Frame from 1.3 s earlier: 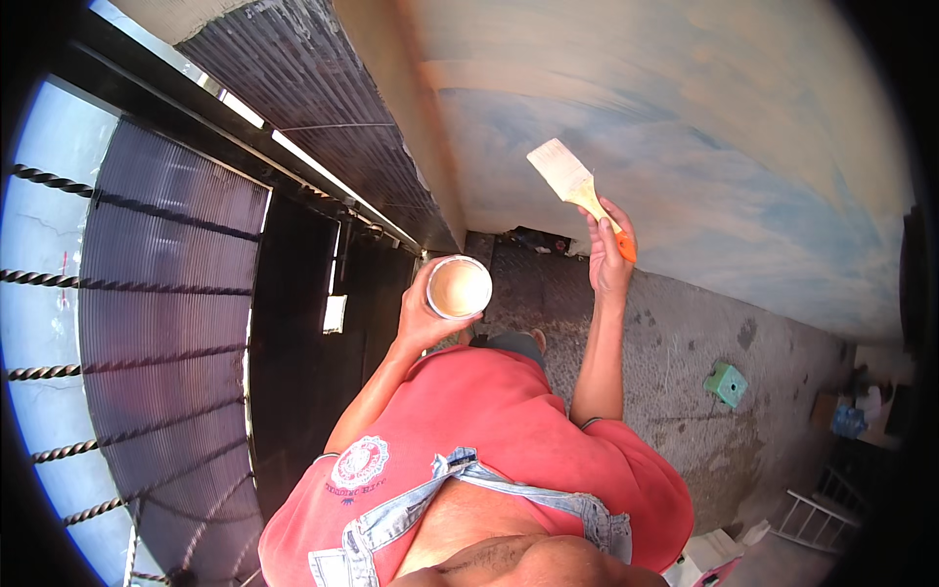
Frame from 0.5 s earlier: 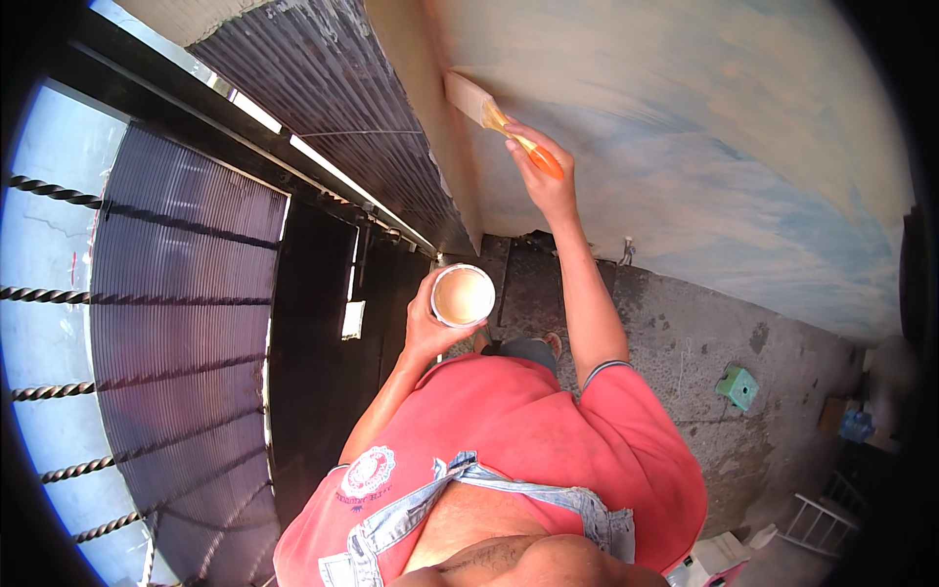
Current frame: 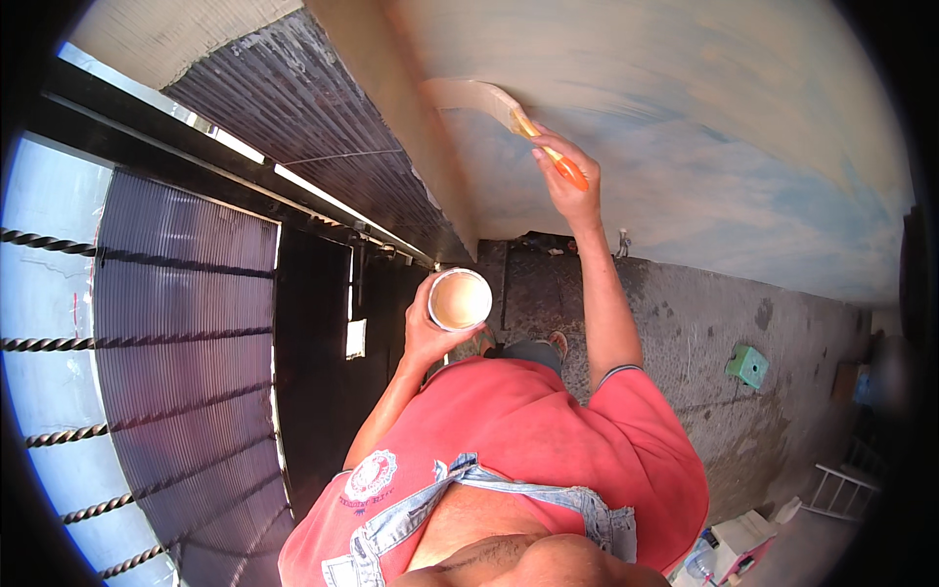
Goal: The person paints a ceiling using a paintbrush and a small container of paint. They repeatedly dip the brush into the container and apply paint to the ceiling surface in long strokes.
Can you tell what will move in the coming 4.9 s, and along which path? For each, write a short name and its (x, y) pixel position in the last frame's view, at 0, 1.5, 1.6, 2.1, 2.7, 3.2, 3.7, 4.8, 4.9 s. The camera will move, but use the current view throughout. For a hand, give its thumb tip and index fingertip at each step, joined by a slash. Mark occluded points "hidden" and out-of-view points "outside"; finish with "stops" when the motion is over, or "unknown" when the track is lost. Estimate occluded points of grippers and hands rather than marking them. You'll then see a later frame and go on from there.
paintbrush with orange-tipped handle: (525, 126) (742, 185) (744, 187) (766, 204) (507, 133) (477, 123) (549, 114) (748, 175) (755, 180)
small white paint container: hidden (531, 297) (530, 299) (519, 304) (469, 313) (448, 309) (458, 303) (554, 305) (558, 305)
right hand: (536, 151)/(534, 138) (749, 209)/(748, 200) (752, 210)/(751, 201) (768, 229)/(770, 219) (529, 156)/(523, 147) (492, 142)/(488, 133) (564, 137)/(560, 127) (759, 198)/(757, 189) (766, 203)/(764, 194)

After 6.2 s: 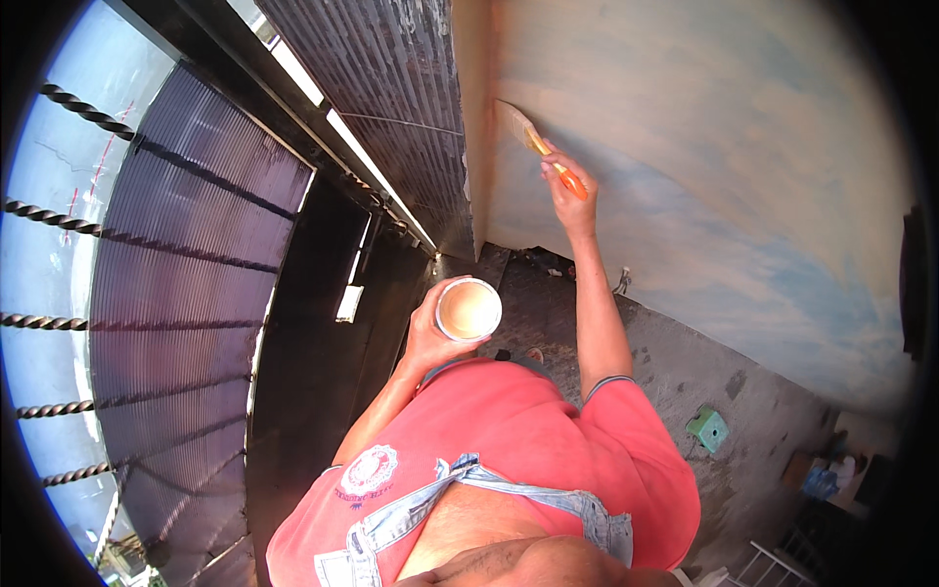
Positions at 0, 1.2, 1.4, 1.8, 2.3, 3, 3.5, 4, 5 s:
paintbrush with orange-tipped handle: (538, 144) (735, 254) (751, 271) (769, 286) (751, 300) (721, 219) (786, 283) (791, 325) (529, 158)
small white paint container: (468, 310) (545, 325) (568, 331) (589, 334) (571, 333) (551, 324) (579, 331) (588, 340) (472, 326)
left hand: (488, 336)/(464, 281) (558, 359)/(545, 296) (579, 362)/(570, 301) (598, 362)/(591, 306) (583, 363)/(570, 303) (566, 353)/(552, 292) (586, 360)/(580, 299) (597, 370)/(591, 310) (492, 355)/(466, 298)
right hand: (544, 166)/(544, 158) (736, 277)/(738, 271) (750, 290)/(752, 285) (767, 305)/(768, 300) (749, 321)/(751, 315) (724, 242)/(726, 234) (787, 303)/(788, 296) (784, 342)/(788, 337) (538, 179)/(539, 170)

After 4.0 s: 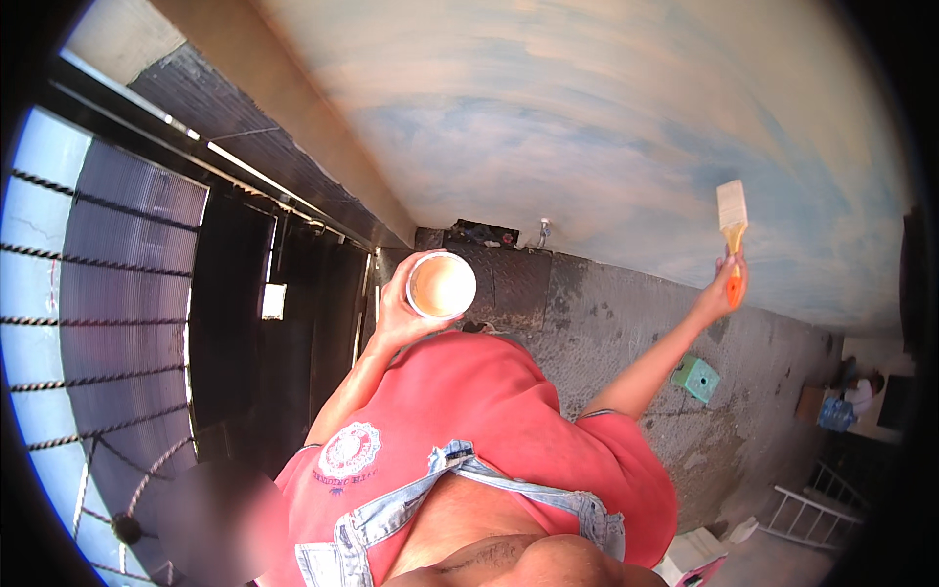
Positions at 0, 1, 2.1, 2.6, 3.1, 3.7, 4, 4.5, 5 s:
paintbrush with orange-tipped handle: (734, 236) (372, 129) (634, 199) (399, 127) (400, 112) (595, 151) (673, 183) (698, 228) (409, 133)
small white paint container: (440, 285) (332, 291) (331, 289) (320, 289) (305, 283) (356, 281) (406, 286) (435, 295) (355, 298)
left hand: (460, 316)/(436, 254) (353, 314)/(323, 265) (345, 317)/(329, 261) (338, 316)/(314, 261) (325, 307)/(300, 256) (373, 309)/(354, 251) (422, 319)/(405, 254) (452, 327)/(430, 262) (379, 324)/(348, 270)
right hand: (729, 257)/(733, 251) (384, 145)/(383, 138) (631, 213)/(637, 208) (415, 149)/(416, 141) (408, 127)/(409, 119) (607, 172)/(611, 164) (684, 204)/(686, 197) (698, 250)/(702, 244) (426, 151)/(425, 142)

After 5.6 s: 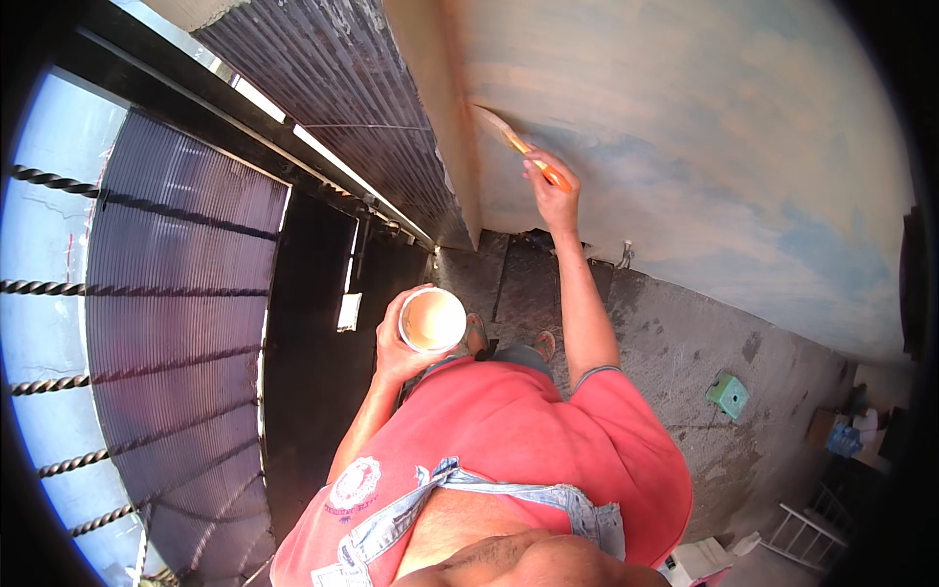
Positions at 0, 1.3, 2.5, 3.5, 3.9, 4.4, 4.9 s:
paintbrush with orange-tipped handle: (518, 142) (727, 260) (565, 288) (548, 291) (543, 293) (552, 294) (582, 282)
small white paint container: (431, 320) (504, 314) (518, 291) (526, 301) (527, 304) (522, 303) (508, 290)
left hand: (457, 347)/(419, 288) (522, 347)/(496, 280) (535, 319)/(509, 259) (539, 327)/(519, 270) (538, 330)/(517, 273) (535, 331)/(514, 274) (530, 317)/(500, 263)
right hand: (530, 162)/(530, 153) (727, 279)/(731, 273) (576, 284)/(576, 278) (551, 289)/(552, 281) (547, 290)/(549, 285) (560, 290)/(561, 286) (614, 273)/(607, 264)

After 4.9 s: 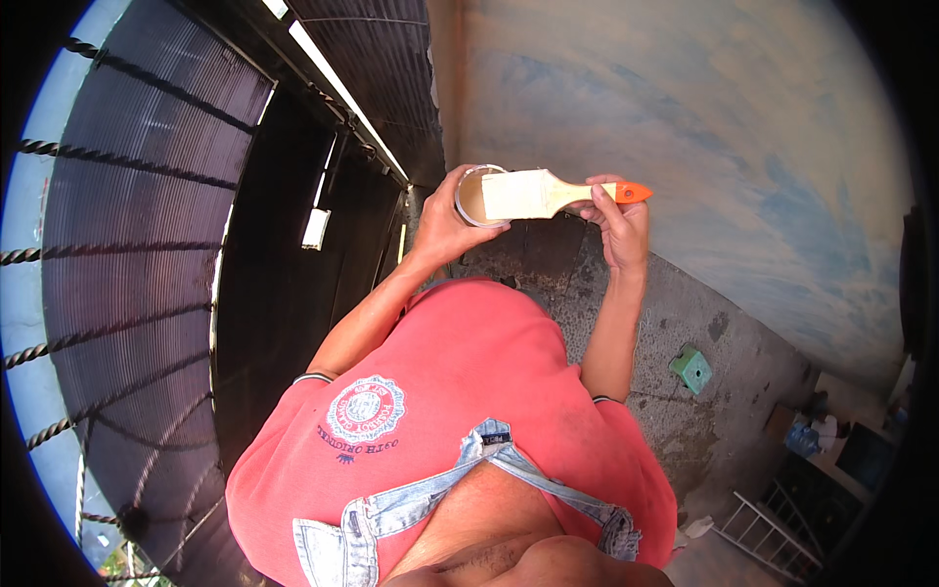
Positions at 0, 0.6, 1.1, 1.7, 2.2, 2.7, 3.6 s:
paintbrush with orange-tipped handle: (562, 194) (555, 185) (558, 187) (567, 190) (581, 189) (584, 184) (628, 116)
small white paint container: (484, 197) (482, 184) (487, 182) (499, 183) (502, 180) (504, 177) (474, 180)
left hand: (505, 226)/(478, 169) (502, 213)/(473, 155) (506, 211)/(479, 153) (518, 215)/(490, 154) (519, 210)/(491, 150) (521, 206)/(494, 148) (491, 211)/(466, 151)
right hand: (595, 187)/(589, 180) (594, 187)/(583, 183) (596, 192)/(585, 187) (605, 198)/(595, 191) (614, 213)/(616, 198) (618, 204)/(615, 191) (640, 140)/(644, 132)

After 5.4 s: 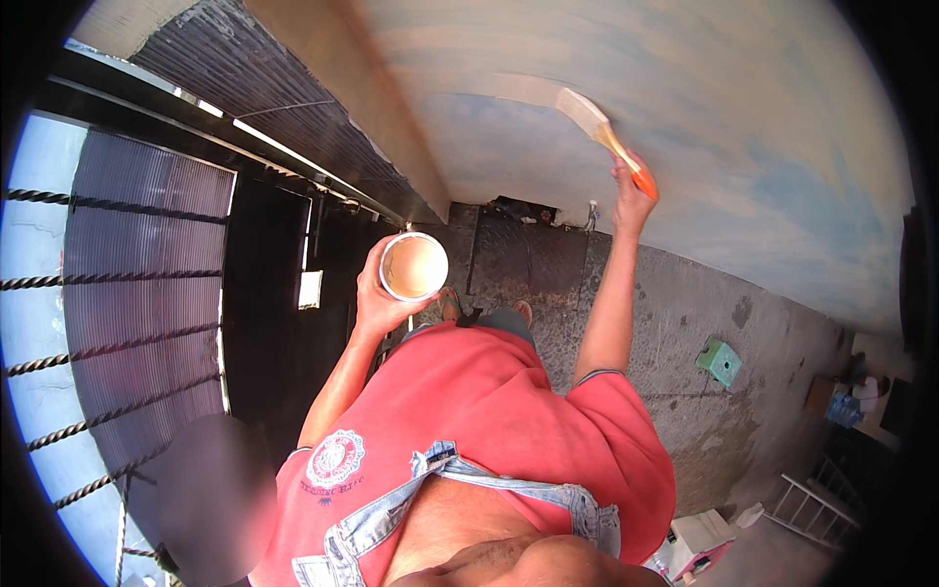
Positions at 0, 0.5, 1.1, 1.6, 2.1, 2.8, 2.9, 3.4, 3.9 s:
paintbrush with orange-tipped handle: (606, 136) (745, 216) (514, 118) (595, 124) (714, 195) (495, 126) (508, 123) (639, 166) (703, 217)
small white paint container: (414, 266) (458, 270) (436, 276) (423, 275) (449, 275) (403, 280) (395, 280) (425, 273) (476, 273)
left hand: (438, 296)/(400, 236) (477, 303)/(446, 236) (462, 305)/(423, 245) (449, 304)/(410, 243) (471, 307)/(438, 242) (430, 308)/(389, 250) (423, 308)/(382, 251) (447, 304)/(413, 241) (496, 305)/(465, 238)
right hand: (620, 160)/(626, 150) (742, 237)/(749, 233) (535, 139)/(539, 127) (611, 146)/(615, 136) (716, 216)/(722, 211) (508, 145)/(512, 133) (520, 142)/(524, 131) (648, 186)/(654, 178) (704, 236)/(708, 230)

